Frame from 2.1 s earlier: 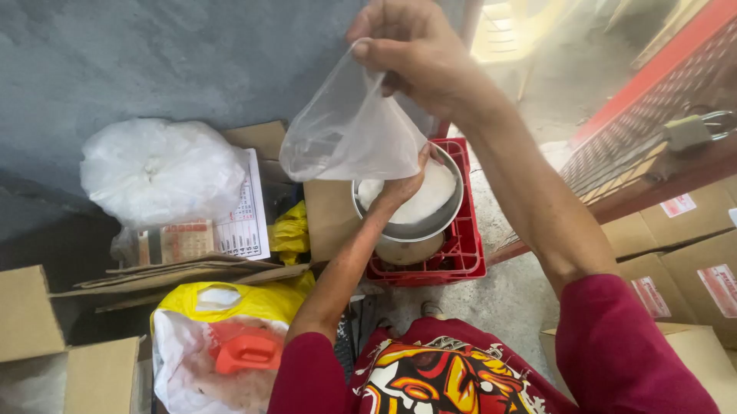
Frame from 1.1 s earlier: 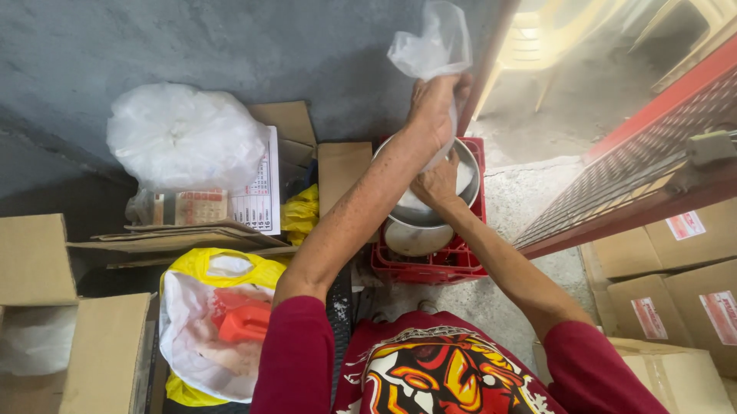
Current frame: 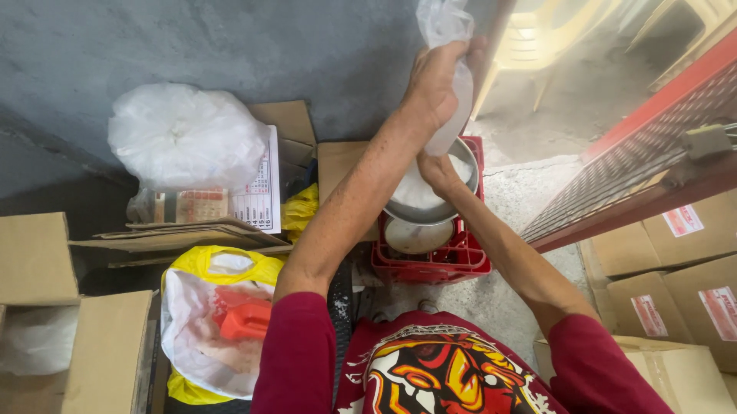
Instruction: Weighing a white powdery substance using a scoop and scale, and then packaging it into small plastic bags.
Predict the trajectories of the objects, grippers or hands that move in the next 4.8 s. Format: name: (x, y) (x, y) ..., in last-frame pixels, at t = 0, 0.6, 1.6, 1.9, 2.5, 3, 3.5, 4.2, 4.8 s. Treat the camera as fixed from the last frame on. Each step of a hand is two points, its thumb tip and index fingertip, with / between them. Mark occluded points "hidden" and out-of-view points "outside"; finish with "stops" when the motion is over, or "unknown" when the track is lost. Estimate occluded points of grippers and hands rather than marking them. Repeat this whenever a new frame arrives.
small clear bag of white powder: (431, 175) (432, 188) (442, 185) (429, 190) (417, 195) (414, 195) (417, 196) stops
left hand: (467, 43)/(479, 38) (452, 166)/(446, 154) (436, 179)/(437, 169) (418, 179)/(424, 172) (403, 177)/(404, 169) (408, 164)/(405, 164) (403, 171)/(409, 162) (413, 167)/(415, 157) (404, 178)/(412, 152)
right hand: (413, 143)/(409, 129) (407, 76)/(409, 103) (360, 154)/(372, 127) (393, 256)/(374, 233) (415, 164)/(415, 150) (410, 179)/(416, 169) (426, 175)/(433, 171) (427, 186)/(419, 168) (434, 172)/(432, 169)

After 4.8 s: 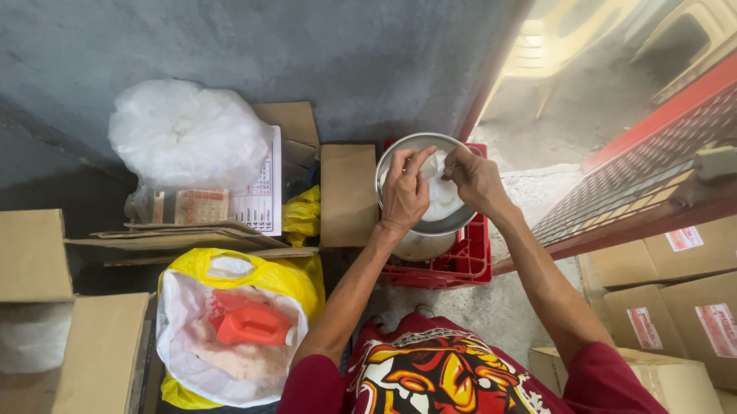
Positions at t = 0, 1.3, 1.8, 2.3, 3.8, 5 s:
small clear bag of white powder: (438, 191) (431, 186) (438, 187) (438, 186) (430, 170) (286, 398)
left hand: (421, 174)/(432, 147) (441, 179)/(440, 168) (442, 171)/(441, 164) (441, 173)/(439, 169) (394, 161)/(392, 156) (260, 408)/(256, 403)
right hand: (451, 169)/(449, 165) (440, 180)/(444, 175) (444, 158)/(446, 163) (444, 156)/(446, 161) (427, 141)/(434, 142) (269, 386)/(268, 379)

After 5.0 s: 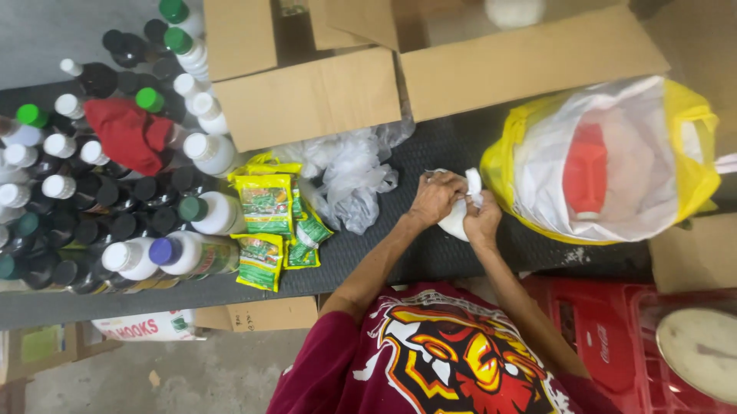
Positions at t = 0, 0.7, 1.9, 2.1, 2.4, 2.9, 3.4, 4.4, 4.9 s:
small clear bag of white powder: (457, 213) (452, 206) (460, 228) stops
translucent plastic carrier bag with handles: (351, 170) (352, 172) (479, 156) (449, 165) (416, 173) (428, 169) (452, 187) (442, 194) (440, 182)
crumpled bluish clear plastic bag: (355, 209) (376, 205) (400, 203) (330, 202) (344, 224) stops
left hand: (460, 194)/(463, 190) (355, 157)/(349, 149) (394, 236)/(406, 212) (347, 231)/(338, 216) (378, 180)/(394, 169) (438, 182)/(422, 156) (429, 228)/(436, 203) (403, 217)/(407, 208) (379, 193)/(384, 191)
right hand: (469, 196)/(474, 194) (468, 214)/(496, 189) (563, 166)/(571, 149) (531, 165)/(532, 153) (481, 156)/(485, 139) (451, 193)/(445, 182) (493, 180)/(495, 168) (489, 172)/(483, 162) (502, 161)/(502, 141)

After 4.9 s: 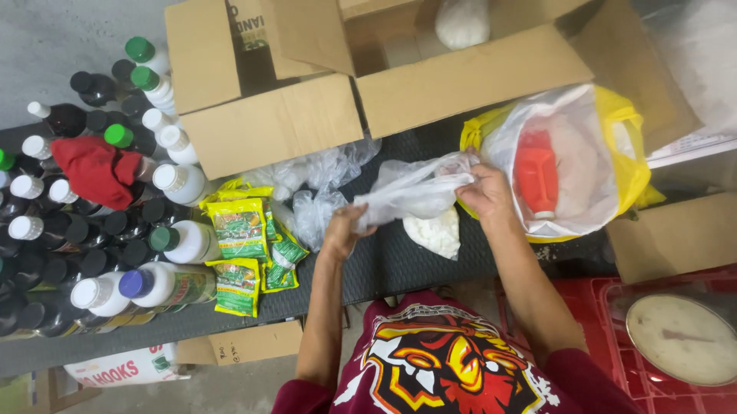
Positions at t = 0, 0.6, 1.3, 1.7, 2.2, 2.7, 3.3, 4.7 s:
small clear bag of white powder: (433, 228) (433, 228) (433, 228) (433, 228) (433, 228) (418, 217) (483, 258) (433, 223)
translucent plastic carrier bag with handles: (415, 190) (392, 197) (387, 200) (384, 199) (380, 200) (357, 184) (447, 184) (434, 219)
left hand: (357, 204)/(362, 203) (323, 191)/(338, 179) (336, 204)/(340, 202) (323, 207)/(327, 205) (335, 212)/(347, 207) (338, 207)/(348, 199) (409, 204)/(418, 201) (397, 235)/(397, 226)
right hand: (469, 166)/(468, 147) (448, 208)/(440, 202) (435, 194)/(422, 158) (439, 183)/(451, 159) (419, 190)/(435, 158) (432, 220)/(430, 209) (500, 251)/(506, 248) (428, 211)/(434, 207)

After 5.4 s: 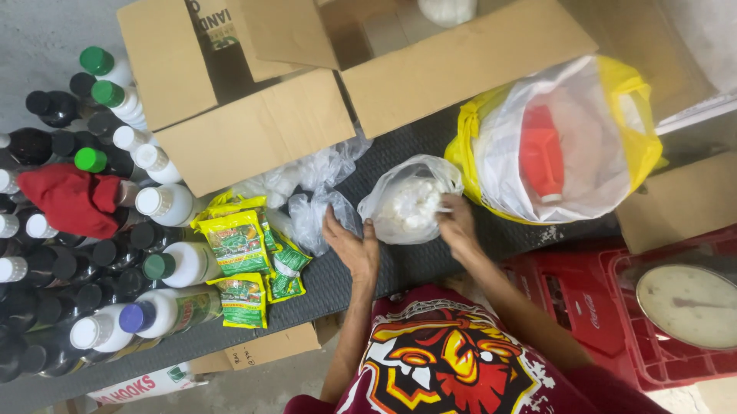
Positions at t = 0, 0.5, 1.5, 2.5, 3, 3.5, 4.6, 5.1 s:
small clear bag of white powder: (411, 207) (417, 205) (406, 211) (394, 205) (393, 206) (390, 231) (385, 248) (375, 241)
translucent plastic carrier bag with handles: (409, 201) (406, 195) (391, 208) (396, 201) (400, 202) (389, 215) (386, 229) (376, 230)
left hand: (366, 219)/(337, 207) (414, 202)/(414, 188) (395, 202)/(403, 188) (363, 242)/(357, 207) (346, 215)/(355, 205) (324, 190)/(330, 172) (380, 224)/(359, 157) (406, 208)/(397, 197)
right hand: (439, 214)/(445, 196) (438, 185)/(443, 181) (433, 199)/(433, 190) (446, 171)/(440, 168) (465, 174)/(459, 176) (451, 167)/(448, 169) (397, 197)/(385, 154) (370, 221)/(351, 201)

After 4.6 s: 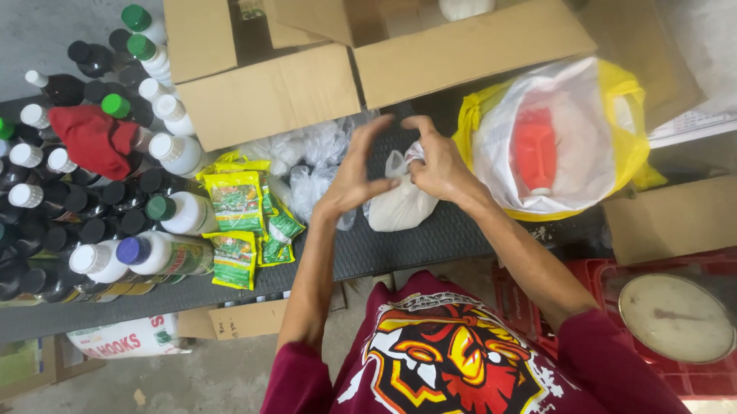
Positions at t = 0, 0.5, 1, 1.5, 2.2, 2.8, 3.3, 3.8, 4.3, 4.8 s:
small clear bag of white powder: (402, 202) (388, 211) (393, 198) (403, 198) (402, 192) outside outside (460, 13) (462, 7) (477, 20)
translucent plastic carrier bag with handles: (402, 193) (387, 204) (388, 184) (396, 183) (406, 170) outside outside (475, 5) outside (478, 16)
left hand: (398, 186)/(388, 118) (417, 194)/(409, 184) (390, 171)/(386, 170) (391, 172)/(395, 166) (415, 123)/(419, 109) (441, 59)/(417, 1) (425, 21)/(416, 25) outside outside (471, 28)/(474, 24)
right hand: (417, 163)/(412, 121) (388, 182)/(374, 161) (410, 226)/(406, 159) (402, 206)/(403, 177) (408, 155)/(409, 131) outside outside outside outside outside

